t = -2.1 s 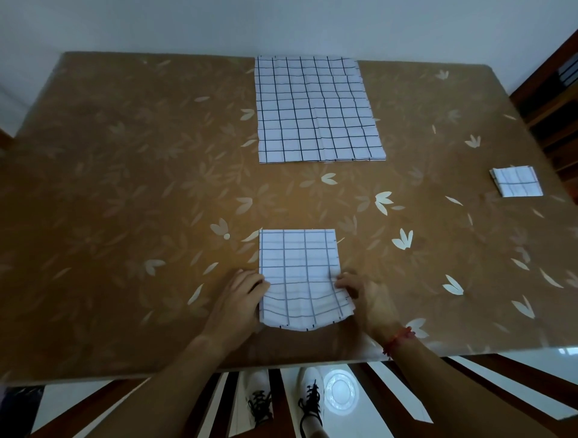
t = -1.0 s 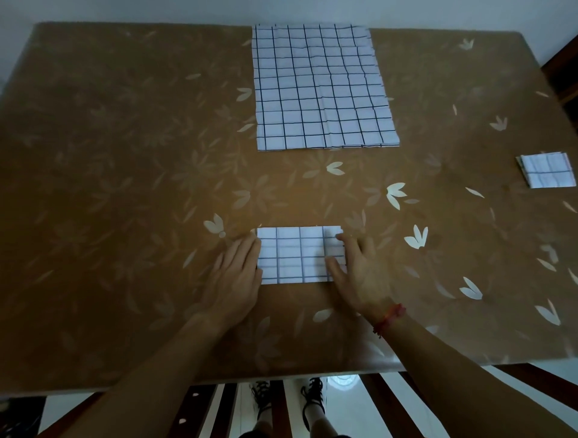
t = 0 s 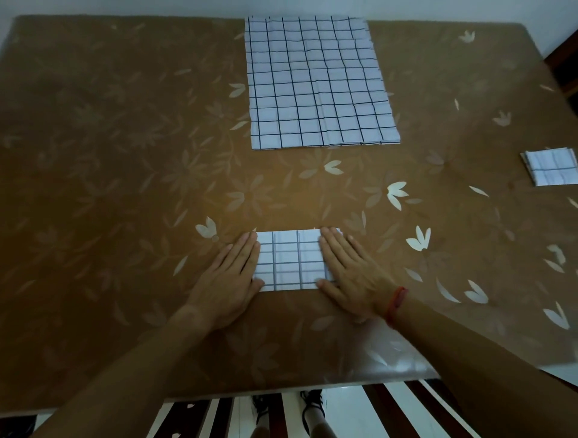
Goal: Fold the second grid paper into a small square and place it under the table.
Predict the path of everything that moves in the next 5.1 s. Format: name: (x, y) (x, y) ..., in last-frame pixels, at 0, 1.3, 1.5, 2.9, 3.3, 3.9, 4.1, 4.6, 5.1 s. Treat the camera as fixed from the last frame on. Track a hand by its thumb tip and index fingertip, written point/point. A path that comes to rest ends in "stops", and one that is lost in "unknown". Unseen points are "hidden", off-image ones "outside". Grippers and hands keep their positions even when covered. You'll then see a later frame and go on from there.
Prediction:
white grid-patterned sheet: (296, 260) (299, 259) (299, 259) hidden (309, 281) (305, 265) stops
right hand: (318, 275)/(324, 236) (323, 260)/(322, 225) (312, 250)/(313, 214) unknown

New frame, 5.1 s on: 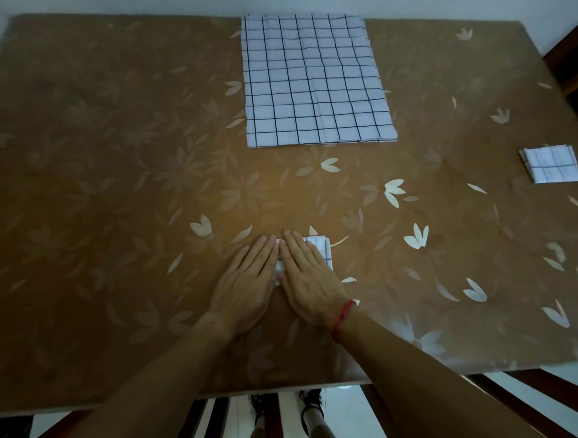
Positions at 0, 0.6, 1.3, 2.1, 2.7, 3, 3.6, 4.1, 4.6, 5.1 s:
white grid-patterned sheet: (303, 260) (299, 261) (301, 261) (311, 265) (367, 252) (404, 273) (411, 278) (399, 285) (387, 288) (387, 297)
left hand: (272, 270)/(272, 245) (270, 272)/(271, 246) (275, 265)/(282, 236) (287, 247)/(295, 224) (331, 255)/(326, 247) (360, 270)/(358, 268) (369, 275)/(372, 273) (368, 283)/(368, 279) (363, 287)/(358, 281) (363, 293)/(356, 286)
right hand: (286, 269)/(286, 243) (324, 271)/(326, 241) (317, 269)/(314, 220) (352, 297)/(331, 268) (405, 240)/(401, 246) (442, 261)/(435, 276) (442, 271)/(447, 283) (419, 278)/(427, 284) (411, 289)/(412, 293) (410, 291)/(407, 286)

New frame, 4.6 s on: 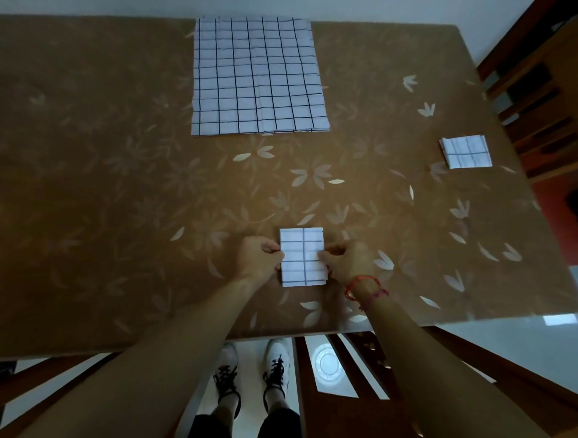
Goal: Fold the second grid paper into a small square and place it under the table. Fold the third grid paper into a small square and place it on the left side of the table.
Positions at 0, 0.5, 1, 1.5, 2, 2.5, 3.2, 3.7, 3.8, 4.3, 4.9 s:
white grid-patterned sheet: (303, 256) (303, 265) (300, 266) (301, 266) (303, 267) (302, 264) (310, 267) stops
left hand: (281, 256)/(277, 251) (282, 261)/(278, 256) (280, 267)/(282, 244) (284, 271)/(282, 245) (289, 279)/(283, 245) (273, 249)/(280, 238) (278, 257)/(282, 255) (277, 257)/(282, 255) (278, 257)/(283, 256) (253, 229)/(249, 212) (155, 181)/(140, 136)
right hand: (322, 256)/(323, 260) (321, 258)/(322, 255) (296, 268)/(296, 243) (289, 274)/(294, 241) (305, 287)/(313, 237) (333, 255)/(324, 256) (325, 249)/(314, 251) (326, 254)/(316, 253) (327, 256)/(317, 256) (309, 223)/(320, 206) (236, 169)/(251, 131)

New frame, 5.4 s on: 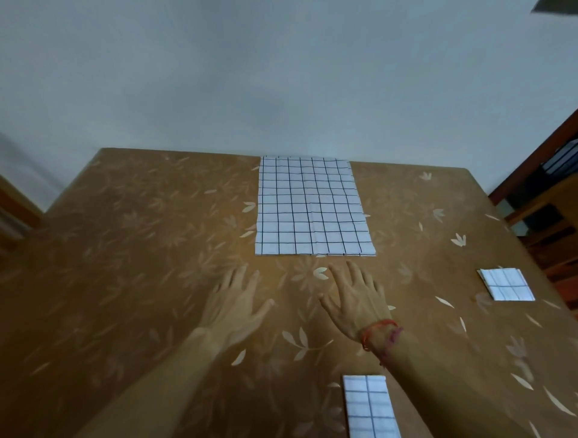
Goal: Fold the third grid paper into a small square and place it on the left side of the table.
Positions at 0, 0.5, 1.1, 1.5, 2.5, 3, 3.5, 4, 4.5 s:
white grid-patterned sheet: (311, 204) (310, 206) (308, 210) (296, 226) (244, 299) (235, 317) (224, 338) (231, 330) (228, 329)
left hand: (273, 296)/(257, 266) (288, 262)/(277, 243) (279, 266)/(275, 256) (250, 263)/(259, 257) (140, 378)/(149, 369) unknown
right hand: (331, 318)/(332, 293) (327, 265)/(339, 247) (324, 269)/(330, 253) (328, 279)/(330, 258) (337, 366)/(342, 358) unknown

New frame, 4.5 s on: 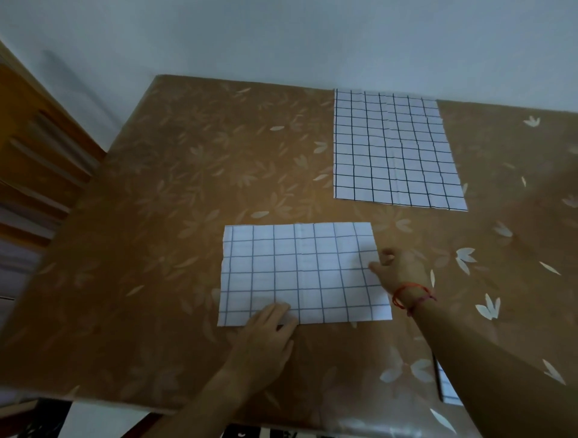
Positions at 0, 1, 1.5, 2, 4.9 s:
left hand: (291, 344)/(295, 325) (274, 356)/(264, 332) (246, 351)/(230, 322) (279, 320)/(268, 291) unknown
right hand: (371, 261)/(381, 254) (310, 365)/(322, 333) (364, 352)/(376, 312) (364, 331)/(380, 305) unknown

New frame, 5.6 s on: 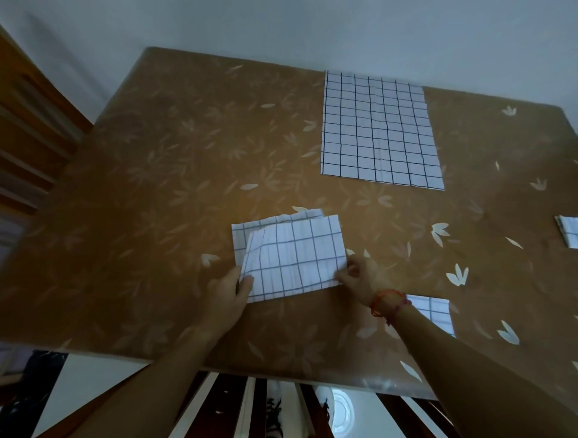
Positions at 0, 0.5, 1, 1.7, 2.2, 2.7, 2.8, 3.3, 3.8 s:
left hand: (251, 275)/(251, 282) (251, 281)/(235, 253) (260, 291)/(258, 278) (267, 326)/(259, 295) (256, 328)/(244, 299) (263, 311)/(253, 293) (270, 296)/(263, 283) (280, 284)/(277, 273) (277, 287)/(278, 270)

